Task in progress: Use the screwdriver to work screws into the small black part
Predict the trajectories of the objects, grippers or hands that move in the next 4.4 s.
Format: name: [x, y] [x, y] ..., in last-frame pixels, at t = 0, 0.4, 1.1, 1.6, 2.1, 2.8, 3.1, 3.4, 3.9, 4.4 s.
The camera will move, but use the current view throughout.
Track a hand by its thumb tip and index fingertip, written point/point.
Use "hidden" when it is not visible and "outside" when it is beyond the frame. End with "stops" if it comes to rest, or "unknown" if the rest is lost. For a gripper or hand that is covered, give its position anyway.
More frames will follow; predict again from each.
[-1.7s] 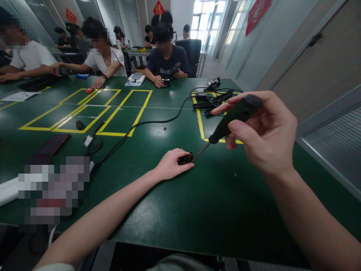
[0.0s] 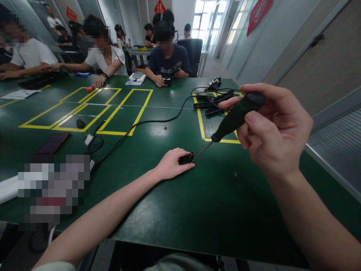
green and black screwdriver: [232, 120] [233, 120] [230, 119] [232, 121] [231, 119] [231, 121] [231, 119] [230, 120] [232, 117] [240, 116]
right hand: [239, 115]/[245, 90] [222, 123]/[248, 79] [219, 126]/[240, 85] [218, 125]/[249, 73] [230, 124]/[247, 76] [219, 127]/[245, 80] [215, 129]/[243, 78] [222, 128]/[239, 80] [226, 123]/[247, 76] [234, 121]/[265, 74]

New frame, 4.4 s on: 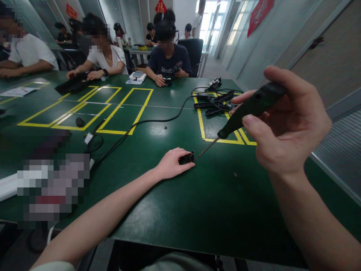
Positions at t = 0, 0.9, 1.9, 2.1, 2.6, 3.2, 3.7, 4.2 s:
green and black screwdriver: [243, 115] [236, 118] [232, 119] [234, 118] [238, 119] [237, 119] stops
right hand: [236, 120]/[269, 72] [233, 122]/[256, 78] [220, 128]/[259, 68] [217, 129]/[246, 75] [229, 127]/[254, 68] [224, 126]/[247, 75] [219, 131]/[258, 70] [224, 127]/[249, 72]

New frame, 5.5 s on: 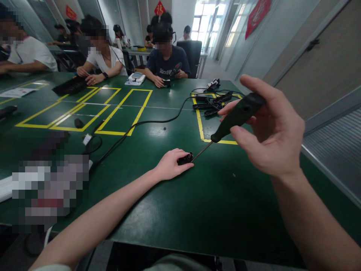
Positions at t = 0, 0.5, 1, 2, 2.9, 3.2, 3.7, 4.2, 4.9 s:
green and black screwdriver: [231, 120] [229, 120] [233, 121] [235, 119] [237, 122] [238, 122] [237, 126] [239, 120] [229, 119]
right hand: [221, 129]/[240, 75] [214, 131]/[233, 84] [217, 127]/[247, 70] [238, 113]/[240, 83] [231, 118]/[238, 84] [232, 118]/[238, 86] [216, 129]/[236, 83] [223, 120]/[237, 86] [218, 128]/[238, 89]

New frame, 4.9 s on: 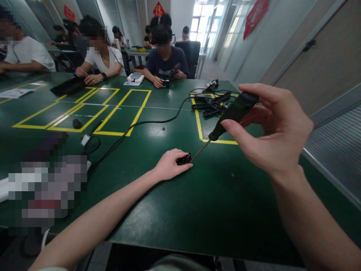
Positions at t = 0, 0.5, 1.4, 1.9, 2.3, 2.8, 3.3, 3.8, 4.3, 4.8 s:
green and black screwdriver: [228, 119] [233, 121] [255, 120] [254, 130] [247, 130] [238, 132] [231, 128] [229, 126] [229, 126] [232, 127]
left hand: [192, 165]/[188, 165] [193, 166]/[189, 164] [195, 170]/[187, 162] stops
right hand: [217, 128]/[236, 89] [226, 126]/[234, 84] [246, 116]/[264, 85] [243, 132]/[270, 85] [234, 132]/[248, 99] [227, 134]/[238, 106] [213, 135]/[251, 79] [223, 131]/[242, 87] [221, 130]/[238, 89] [223, 126]/[235, 87]

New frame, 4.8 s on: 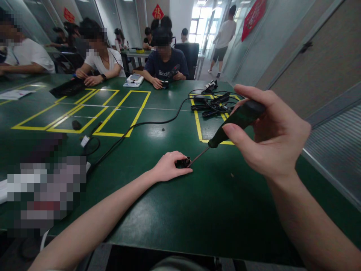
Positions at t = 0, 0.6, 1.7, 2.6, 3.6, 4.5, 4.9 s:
green and black screwdriver: [230, 127] [224, 125] [220, 124] [215, 122] [214, 122] [216, 124] [217, 123]
right hand: [221, 127]/[232, 88] [217, 132]/[233, 90] [212, 135]/[235, 85] [201, 127]/[210, 84] [203, 129]/[211, 88] [206, 131]/[213, 91] [207, 129]/[213, 92]

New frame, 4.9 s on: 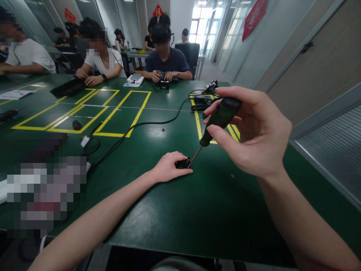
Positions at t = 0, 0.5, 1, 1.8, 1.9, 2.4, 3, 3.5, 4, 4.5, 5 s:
right hand: [206, 131]/[213, 93] [201, 132]/[209, 99] [201, 137]/[205, 100] [209, 131]/[208, 93] [207, 129]/[209, 93] [207, 132]/[207, 96] [207, 132]/[208, 94] [205, 130]/[210, 95] [209, 129]/[215, 93] [210, 128]/[216, 88] [208, 128]/[215, 86]

